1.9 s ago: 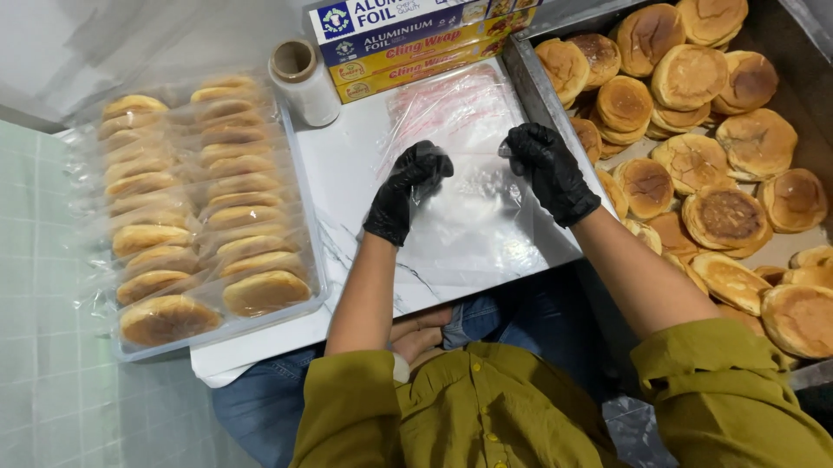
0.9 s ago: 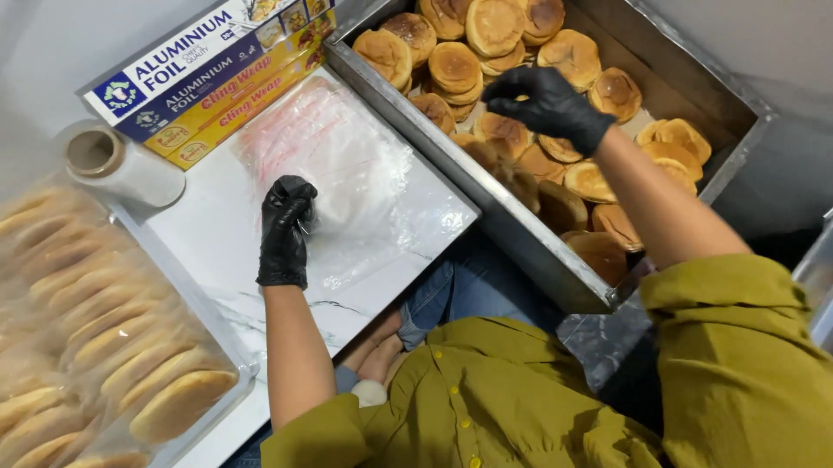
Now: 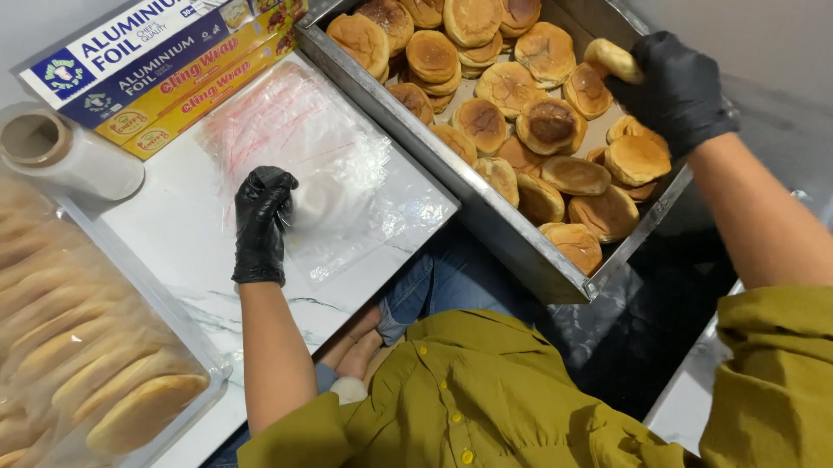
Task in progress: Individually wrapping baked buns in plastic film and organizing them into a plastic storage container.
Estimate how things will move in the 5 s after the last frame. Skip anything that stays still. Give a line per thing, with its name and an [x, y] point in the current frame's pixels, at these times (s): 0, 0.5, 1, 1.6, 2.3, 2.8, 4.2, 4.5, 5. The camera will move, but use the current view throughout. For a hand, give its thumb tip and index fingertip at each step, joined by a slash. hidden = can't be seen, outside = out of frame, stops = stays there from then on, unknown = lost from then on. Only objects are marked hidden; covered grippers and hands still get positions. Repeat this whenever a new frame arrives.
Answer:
round golden bun: [614, 61] [577, 94] [530, 107] [318, 121] [299, 175] [309, 194] [311, 216] [306, 208] [312, 215]
left hand: [283, 188]/[284, 181] [273, 185]/[275, 183] [285, 178]/[279, 169] [280, 209]/[291, 210] [274, 199]/[276, 190] [299, 185]/[287, 185] [302, 189]/[282, 164] [299, 185]/[277, 166] [274, 186]/[268, 167]
right hand: [611, 78]/[639, 60] [555, 109]/[568, 87] [539, 125]/[540, 96] [327, 119]/[334, 87] [316, 187]/[291, 119] [308, 180]/[288, 157] [304, 155]/[307, 150] [304, 190]/[297, 155] [310, 198]/[305, 180]

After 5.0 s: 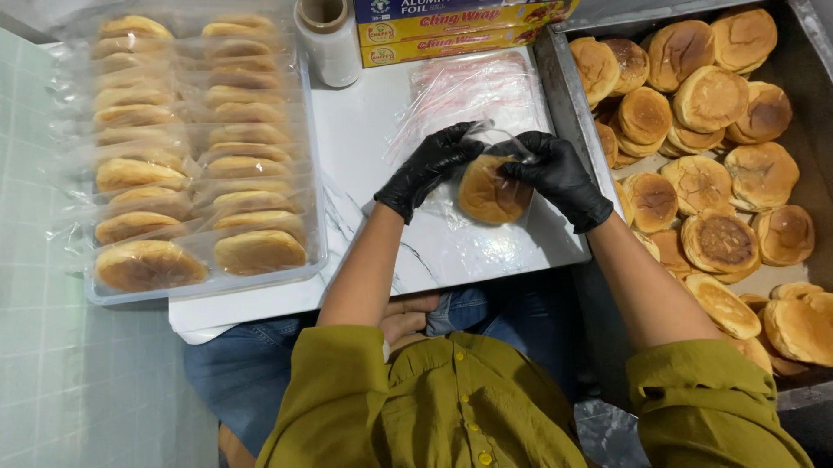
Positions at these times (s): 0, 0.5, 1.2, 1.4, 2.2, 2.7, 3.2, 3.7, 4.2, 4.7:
round golden bun: [495, 189] [495, 180] [487, 172] [484, 165] [486, 140] [500, 146] [497, 140] [515, 141] [511, 153] [509, 156]
clear plastic bag: [493, 181] [495, 175] [496, 159] [494, 149] [491, 122] [504, 123] [502, 121] [521, 121] [516, 133] [514, 134]
left hand: [476, 145]/[475, 127] [483, 179]/[483, 146] [478, 170]/[476, 128] [472, 162]/[468, 124] [480, 152]/[458, 100] [479, 153]/[473, 121] [457, 131]/[475, 104] [475, 155]/[475, 130] [489, 133]/[488, 106] [490, 126]/[494, 112]
right hand: [497, 174]/[504, 157] [509, 143]/[520, 132] [568, 110]/[569, 103] [568, 108]/[582, 88] [524, 119]/[524, 115] [549, 116]/[547, 124] [540, 115]/[541, 112] [561, 113]/[554, 115] [546, 120]/[539, 112] [551, 123]/[552, 114]

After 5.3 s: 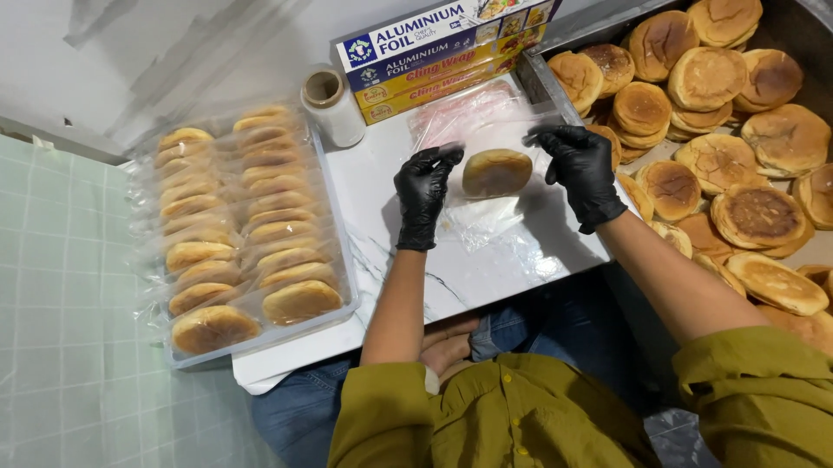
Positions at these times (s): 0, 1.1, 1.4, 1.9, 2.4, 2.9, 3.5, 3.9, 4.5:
round golden bun: [496, 173] [495, 155] [495, 164] [496, 169] [502, 165] [505, 160] [499, 153] [500, 158] [499, 161]
clear plastic bag: [496, 161] [497, 150] [496, 156] [499, 161] [508, 159] [509, 152] [501, 138] [501, 144] [500, 149]
left hand: [468, 149]/[460, 145] [457, 147]/[455, 144] [448, 143]/[433, 129] [460, 148]/[455, 134] [490, 171]/[511, 149] [484, 168]/[490, 142] [496, 164]/[468, 144] [500, 174]/[482, 145] [490, 175]/[474, 144]
right hand: [539, 133]/[542, 129] [551, 126]/[557, 128] [545, 126]/[553, 124] [543, 131]/[556, 105] [540, 128]/[552, 100] [557, 125]/[559, 101] [497, 167]/[503, 154] [494, 164]/[503, 162] [492, 165]/[503, 151]

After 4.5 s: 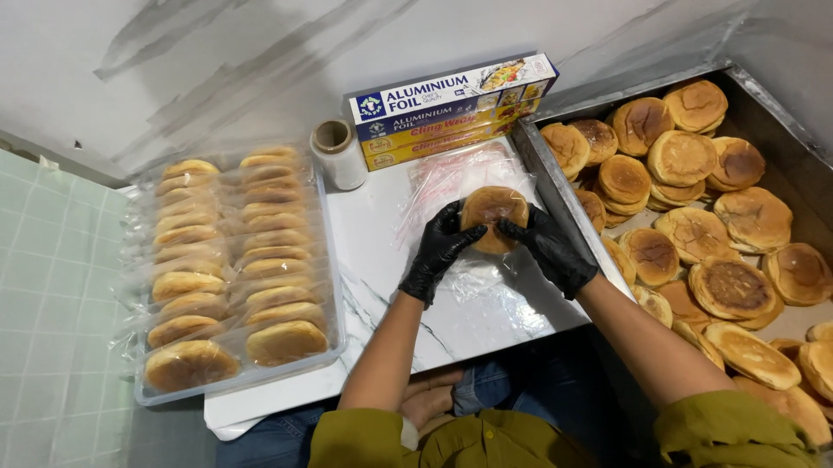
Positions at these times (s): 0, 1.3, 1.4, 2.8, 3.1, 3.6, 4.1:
round golden bun: [495, 218] [515, 224] [512, 225] [505, 239] [506, 241] [499, 226] [496, 226]
clear plastic bag: [496, 207] [515, 219] [513, 220] [506, 234] [507, 236] [502, 221] [499, 222]
left hand: [486, 231]/[471, 200] [492, 242]/[486, 221] [493, 241]/[487, 221] [500, 256]/[489, 235] [500, 257]/[491, 238] [495, 243]/[484, 226] [493, 243]/[482, 224]
right hand: [488, 222]/[499, 210] [517, 212]/[517, 201] [511, 212]/[512, 199] [525, 197]/[528, 189] [531, 201]/[535, 195] [529, 198]/[532, 194] [526, 195]/[530, 189]

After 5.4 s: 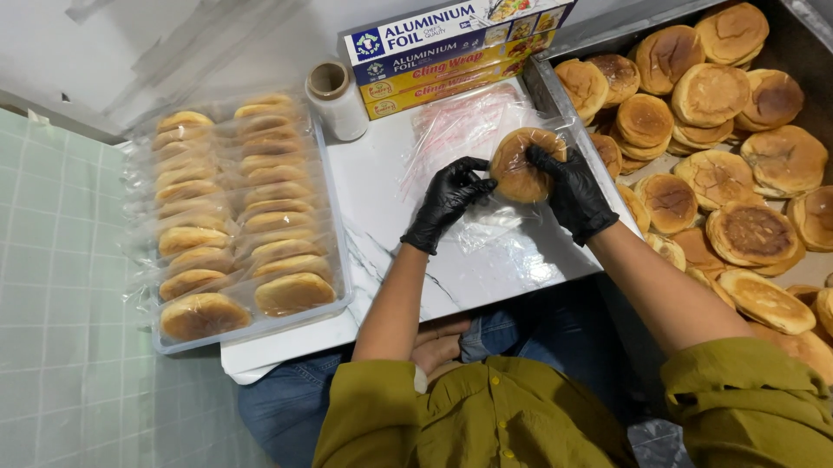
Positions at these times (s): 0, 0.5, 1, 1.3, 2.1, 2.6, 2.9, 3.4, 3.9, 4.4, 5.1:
round golden bun: [527, 165] [523, 165] [488, 150] [470, 141] [476, 145] [504, 172] [510, 178] [514, 192] [517, 197] [517, 201] [513, 195]
clear plastic bag: [528, 160] [524, 160] [488, 144] [470, 137] [476, 143] [505, 168] [511, 174] [515, 189] [518, 195] [520, 198] [515, 193]
left hand: [498, 183]/[490, 163] [494, 175]/[487, 164] [486, 169]/[475, 150] [469, 159]/[457, 146] [471, 161]/[461, 147] [498, 187]/[490, 165] [503, 196]/[496, 174] [506, 213]/[501, 190] [508, 216]/[504, 193] [511, 220]/[503, 196] [505, 209]/[498, 188]
right hand: [528, 148]/[529, 137] [527, 146]/[527, 140] [502, 178]/[505, 163] [507, 178]/[509, 171] [506, 176]/[513, 169] [532, 138]/[532, 136] [547, 137]/[549, 134] [532, 149]/[539, 142] [534, 150]/[544, 123] [555, 138]/[559, 121] [535, 143]/[535, 149]

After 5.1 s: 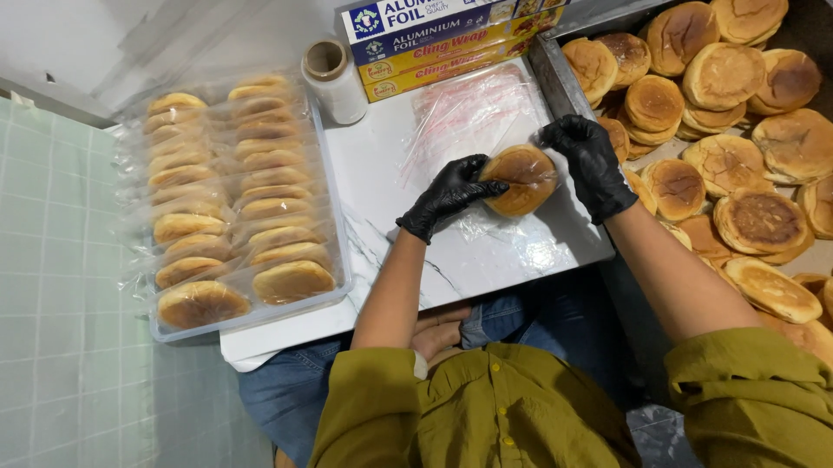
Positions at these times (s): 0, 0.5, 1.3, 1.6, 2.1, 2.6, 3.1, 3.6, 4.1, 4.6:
round golden bun: [518, 181] [514, 160] [535, 147] [534, 148] [539, 141] [539, 139] [521, 152] [513, 163] [448, 232] [189, 301]
clear plastic bag: [519, 178] [518, 156] [534, 145] [534, 146] [539, 137] [539, 135] [524, 149] [518, 158] [451, 227] [199, 298]
left hand: [509, 195]/[502, 173] [501, 173]/[495, 154] [505, 178]/[493, 144] [502, 185]/[498, 164] [470, 160]/[475, 150] [490, 156]/[482, 136] [495, 156]/[488, 141] [505, 173]/[494, 156] [429, 251]/[409, 214] [179, 320]/[165, 297]
right hand: [542, 126]/[541, 132] [518, 155]/[513, 145] [532, 131]/[534, 124] [530, 129]/[532, 122] [540, 120]/[540, 112] [541, 121]/[543, 117] [528, 142]/[533, 133] [515, 133]/[520, 146] [586, 115]/[513, 133] [577, 115]/[505, 138]

